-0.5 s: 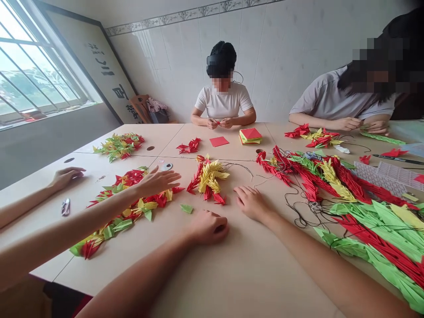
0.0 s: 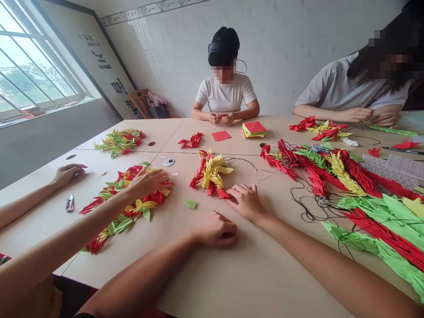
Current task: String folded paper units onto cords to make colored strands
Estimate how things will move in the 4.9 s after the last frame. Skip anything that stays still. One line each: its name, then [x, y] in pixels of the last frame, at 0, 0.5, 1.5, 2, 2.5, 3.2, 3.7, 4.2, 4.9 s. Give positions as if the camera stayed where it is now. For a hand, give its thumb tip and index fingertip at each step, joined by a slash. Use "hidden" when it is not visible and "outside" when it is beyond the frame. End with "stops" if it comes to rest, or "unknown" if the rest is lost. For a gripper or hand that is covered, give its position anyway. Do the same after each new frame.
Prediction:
short yellow paper strand: hidden hidden [260, 166] [217, 230] [209, 230] [209, 236] [209, 237] [211, 235] [210, 233]
left hand: [234, 236]/[228, 238] [224, 211]/[223, 215] [235, 217]/[240, 213] [232, 209]/[237, 209] [214, 210]/[227, 212] [213, 220]/[233, 220] [217, 223]/[241, 220] [224, 221]/[242, 224] [215, 223]/[238, 221]
right hand: [227, 199]/[227, 197] [234, 198]/[238, 198] [264, 175]/[261, 175] [245, 190]/[235, 190] [270, 176]/[269, 178] [272, 175]/[274, 171] [247, 206]/[242, 208] [243, 235]/[230, 209] [294, 193]/[301, 206]

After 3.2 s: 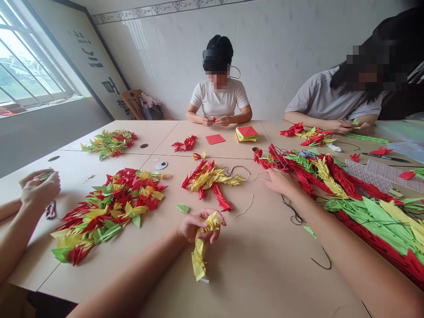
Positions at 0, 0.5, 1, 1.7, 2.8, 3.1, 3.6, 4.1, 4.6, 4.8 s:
short yellow paper strand: [201, 242] [202, 244] [203, 241] [203, 239] [231, 229] [233, 225] [243, 220] [245, 225] [242, 221] [240, 222]
left hand: [206, 226]/[226, 225] [210, 228]/[234, 225] [216, 227]/[234, 228] [207, 229]/[230, 226] [212, 239]/[219, 230] [219, 245]/[222, 217] [216, 245]/[209, 230] [218, 231]/[214, 235] stops
right hand: [264, 179]/[266, 175] [240, 210]/[235, 212] [235, 240]/[223, 214] [284, 198]/[290, 210] [258, 229]/[254, 225] [247, 236]/[243, 218] [255, 232]/[250, 214] [274, 224]/[265, 214] [254, 230]/[246, 216] [236, 239]/[225, 214]

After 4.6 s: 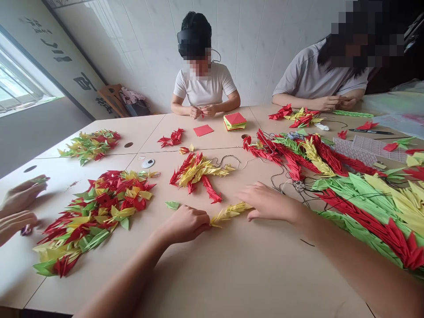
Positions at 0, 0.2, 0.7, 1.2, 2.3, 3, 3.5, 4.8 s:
short yellow paper strand: [232, 211] [230, 213] [246, 207] [234, 213] [229, 214] [239, 212] [239, 215] [225, 220]
left hand: [208, 225]/[204, 229] [208, 225]/[206, 228] [211, 222]/[204, 226] [194, 225]/[193, 228] [193, 228]/[192, 230] stops
right hand: [244, 219]/[235, 206] [226, 230]/[213, 207] [218, 227]/[208, 214] [256, 202]/[253, 195] [231, 216]/[221, 201] [240, 211]/[244, 213] [236, 213]/[240, 214] [231, 219]/[224, 218]

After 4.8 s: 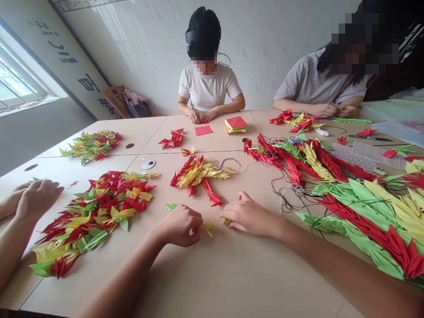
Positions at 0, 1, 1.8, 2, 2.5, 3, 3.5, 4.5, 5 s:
short yellow paper strand: [225, 223] [225, 218] [227, 214] [218, 223] [213, 220] [216, 218] [207, 218] [212, 221] [211, 216]
left hand: [191, 231]/[190, 234] [210, 226]/[210, 215] [208, 228]/[213, 210] [217, 227]/[220, 213] [212, 229]/[217, 212] [215, 221]/[215, 220] [222, 226]/[224, 215] [209, 231]/[218, 205] [205, 219]/[207, 216]
right hand: [231, 222]/[224, 220] [229, 228]/[220, 212] [240, 223]/[235, 211] [228, 227]/[223, 223] [240, 223]/[237, 218] [240, 227]/[222, 211] [244, 223]/[235, 218] [228, 219]/[224, 210] [231, 209]/[231, 213]

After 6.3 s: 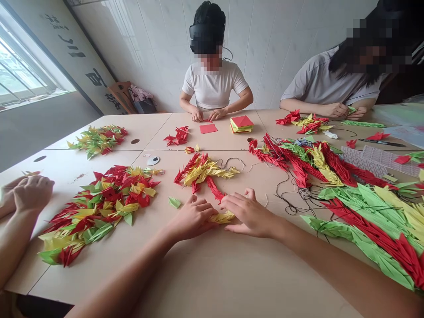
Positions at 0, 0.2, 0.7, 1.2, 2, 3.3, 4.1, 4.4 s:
short yellow paper strand: [222, 217] [220, 218] [220, 216] [219, 209] [233, 209] [239, 209] [264, 101] [247, 134]
left hand: [217, 224]/[216, 216] [216, 224]/[216, 214] [217, 223]/[218, 211] [210, 221]/[213, 208] [202, 218]/[204, 210] [206, 219]/[211, 206] [205, 214]/[210, 203] [207, 216]/[211, 210]
right hand: [226, 223]/[223, 211] [229, 216]/[223, 213] [230, 215]/[223, 216] [231, 221]/[233, 211] [286, 203]/[280, 200] [292, 182]/[300, 189] [278, 9]/[277, 14] [263, 84]/[265, 85]

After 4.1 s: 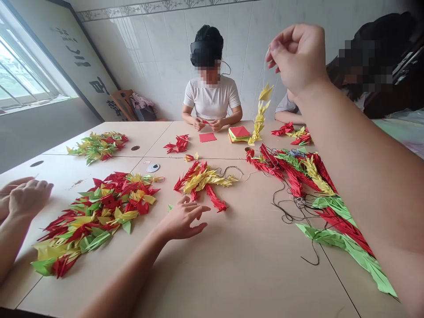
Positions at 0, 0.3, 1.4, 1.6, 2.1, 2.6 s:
short yellow paper strand: [260, 116] [245, 144] [245, 185] stops
short red paper strand: [215, 198] [215, 198] [215, 198] [220, 208] [225, 253] [226, 234]
left hand: [205, 222]/[210, 211] [207, 224]/[210, 217] [208, 227]/[208, 226] [208, 223]/[210, 217] [208, 214]/[211, 201] [197, 231]/[198, 229]
right hand: [271, 44]/[271, 49] [260, 102]/[261, 103] [214, 208]/[220, 203] [226, 215]/[229, 215] [251, 258]/[250, 256] [254, 242]/[250, 242]

